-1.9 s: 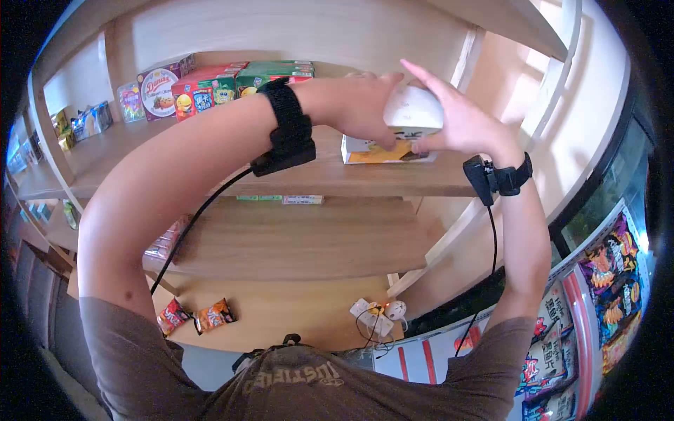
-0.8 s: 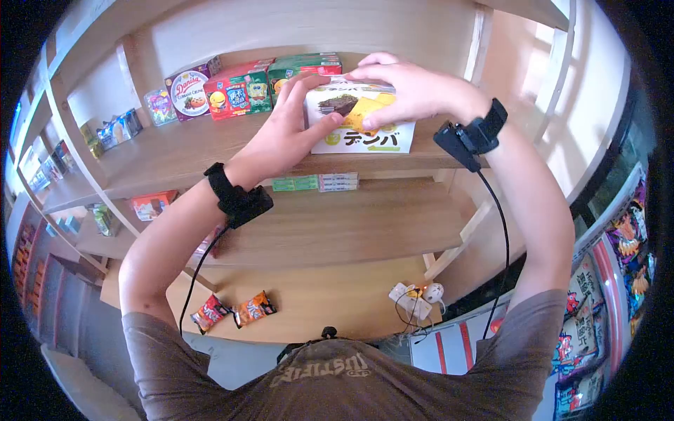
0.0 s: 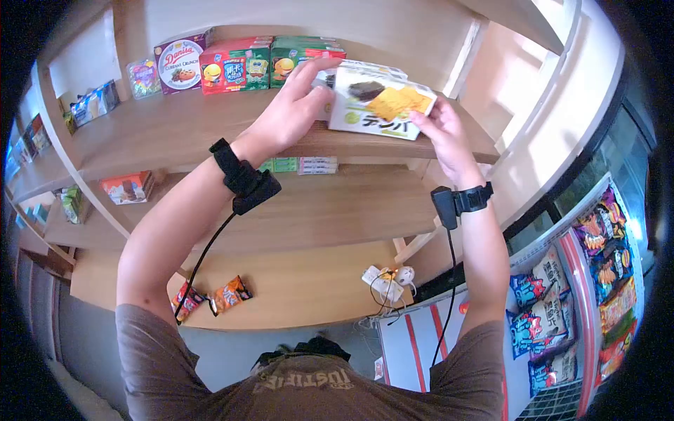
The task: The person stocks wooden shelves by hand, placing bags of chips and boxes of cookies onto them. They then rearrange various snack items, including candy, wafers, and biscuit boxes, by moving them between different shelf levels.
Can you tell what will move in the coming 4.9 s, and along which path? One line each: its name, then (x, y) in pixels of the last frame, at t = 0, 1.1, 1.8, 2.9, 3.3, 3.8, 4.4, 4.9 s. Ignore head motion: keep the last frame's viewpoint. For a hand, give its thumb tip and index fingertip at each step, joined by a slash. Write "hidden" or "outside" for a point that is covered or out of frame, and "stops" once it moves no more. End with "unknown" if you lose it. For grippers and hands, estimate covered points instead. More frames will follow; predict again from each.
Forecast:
stack of white cracker boxes: (379, 103) (384, 104) (374, 99) (368, 100) (374, 104) (368, 105) (296, 123) (39, 286)
left hand: (325, 89)/(337, 61) (320, 85)/(316, 60) (343, 108)/(339, 83) (344, 122)/(314, 68) (343, 111)/(333, 61) (359, 90)/(362, 75) (266, 184)/(216, 78) unknown
right hand: (413, 111)/(417, 94) (416, 120)/(416, 88) (403, 110)/(402, 70) (401, 114)/(403, 67) (391, 117)/(411, 71) (384, 116)/(407, 70) (330, 168)/(385, 49) (41, 301)/(29, 216)

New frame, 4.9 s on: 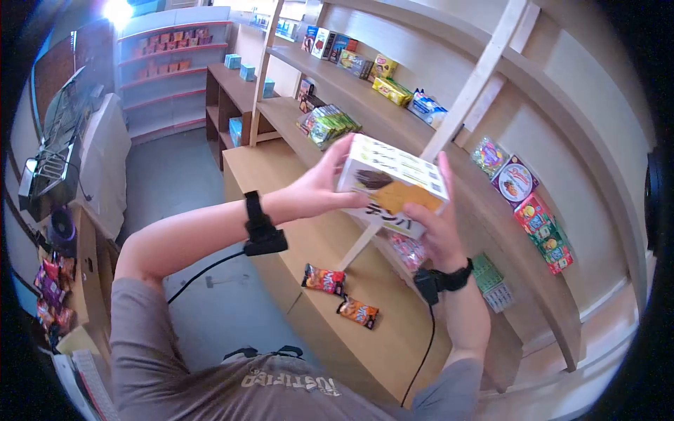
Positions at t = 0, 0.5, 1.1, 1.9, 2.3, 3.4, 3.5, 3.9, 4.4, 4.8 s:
stack of white cracker boxes: (393, 187) (281, 102) (313, 53) (313, 48) (306, 48) (315, 50) stops
small yellow cookie box: (383, 67) (383, 67) (383, 67) (373, 62) (349, 50) (349, 67) (339, 58) stops
left hand: (367, 203)/(356, 136) (265, 101)/(254, 71) (306, 51)/(294, 31) (313, 54)/(315, 37) (306, 59)/(315, 38) (312, 54)/(319, 42) stops
right hand: (407, 207)/(440, 155) (290, 97)/(314, 75) (380, 60)/(397, 52) (384, 64)/(395, 57) (379, 51)/(395, 50) (401, 90)/(423, 92) (390, 85)/(414, 83) (380, 91)/(400, 84) (379, 91)/(403, 88) (365, 88)/(385, 88)

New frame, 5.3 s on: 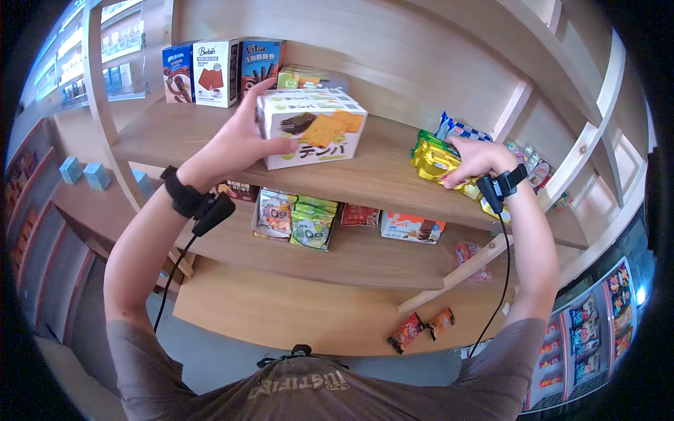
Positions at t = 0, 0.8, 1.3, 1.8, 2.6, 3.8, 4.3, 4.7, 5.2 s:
stack of white cracker boxes: (313, 129) (372, 145) (386, 117) (378, 108) stops
bunch of yellow and green biscuit packs: (444, 164) (447, 165) (447, 165) (447, 165) (447, 165) (457, 164) (457, 165) (427, 165) (403, 161)
left hand: (297, 145)/(277, 80) (357, 163)/(337, 89) (296, 160)/(281, 140) (311, 130)/(296, 119) (310, 149)/(308, 119) (305, 173)/(298, 146) (302, 173)/(298, 146) (338, 185)/(342, 148) (400, 176)/(398, 139)
right hand: (448, 188)/(445, 150) (395, 164)/(383, 106) (400, 134)/(396, 98) (390, 123)/(387, 86) (444, 101)/(447, 82) (468, 182)/(469, 148) (459, 190)/(464, 150) (438, 193)/(427, 152) (411, 188)/(404, 137)

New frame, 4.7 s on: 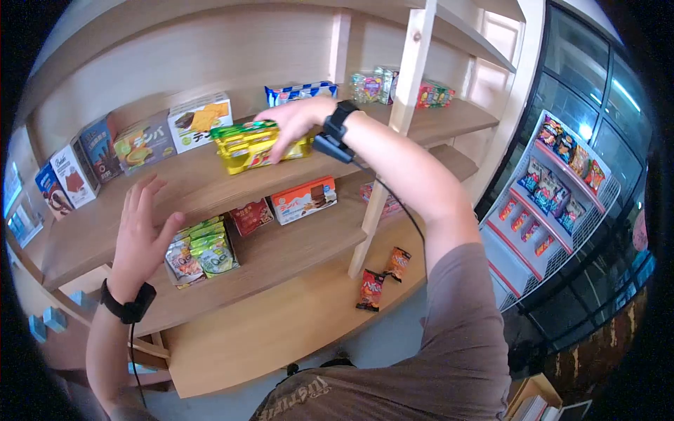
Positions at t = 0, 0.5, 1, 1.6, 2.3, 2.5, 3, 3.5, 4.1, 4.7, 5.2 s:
bunch of yellow and green biscuit packs: (261, 145) (232, 156) (234, 152) (222, 155) (230, 159) stops
clear box of colorful candy: (365, 87) (365, 87) (365, 87) (365, 87) (368, 90) (368, 87) (377, 84) (460, 118) (354, 257) (292, 247) (290, 247)
left hand: (173, 215)/(161, 183) (225, 174)/(209, 144) (222, 172)/(208, 146) (205, 166)/(192, 144) (207, 160)/(197, 142) (207, 160)/(195, 141) (199, 144)/(191, 145) (126, 257)/(118, 224) (169, 315)/(158, 313) (114, 260)/(109, 253) (117, 252)/(113, 243)
right hand: (275, 164)/(255, 134) (244, 176)/(225, 135) (394, 139)/(389, 108) (375, 86)/(367, 80) (374, 93)/(365, 69) (370, 85)/(365, 68) (386, 90)/(383, 73) (465, 127)/(469, 119) (365, 237)/(355, 235) (293, 232)/(291, 232) (288, 234)/(288, 239)

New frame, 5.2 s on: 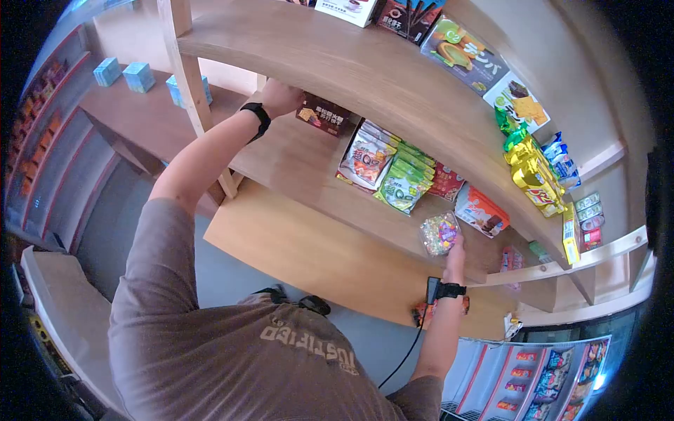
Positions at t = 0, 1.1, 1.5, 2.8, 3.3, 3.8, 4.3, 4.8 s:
pink wafer roll box: hidden (288, 138) (358, 228) (369, 262) (369, 263) (390, 256) (388, 268) (383, 267)
dark brown biscuit box: (323, 116) (323, 116) (323, 116) (285, 98) (287, 101) (281, 98) stops
tray of white and red gummy pouches: (368, 156) (368, 156) (368, 156) (368, 156) (368, 156) (368, 156) (364, 157) (353, 155)
left hand: (308, 88)/(310, 75) (277, 135)/(282, 113) (344, 159)/(354, 150) (290, 103)/(295, 86) (284, 94)/(276, 86) (320, 116)/(314, 103) (352, 149)/(348, 133) (338, 144)/(337, 132)
right hand: (459, 232)/(449, 230) (447, 244)/(453, 235) (355, 245)/(364, 230) (366, 275)/(372, 263) (367, 274)/(374, 260) (386, 269)/(391, 257) (387, 280)/(392, 270) (384, 278)/(387, 268)

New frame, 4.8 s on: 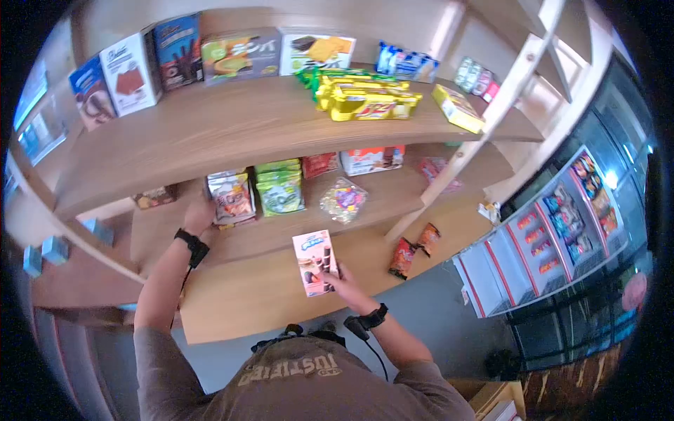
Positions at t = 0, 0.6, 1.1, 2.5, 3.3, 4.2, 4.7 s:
pink wafer roll box: (316, 263) (312, 266) (312, 268) (311, 265) (377, 248) (415, 197) (415, 197)
tray of white and red gummy pouches: (232, 197) (202, 198) (208, 197) (228, 194) stops
left hand: (215, 198)/(209, 189) (184, 204)/(179, 201) (190, 203)/(187, 198) (211, 231)/(202, 223) (301, 274)/(299, 263) (385, 118)/(364, 67) (374, 125)/(352, 80)
right hand: (320, 271)/(320, 262) (317, 275)/(316, 264) (317, 278)/(315, 266) (319, 273)/(316, 264) (389, 250)/(385, 240) (481, 155)/(489, 136) (463, 139)/(467, 114)

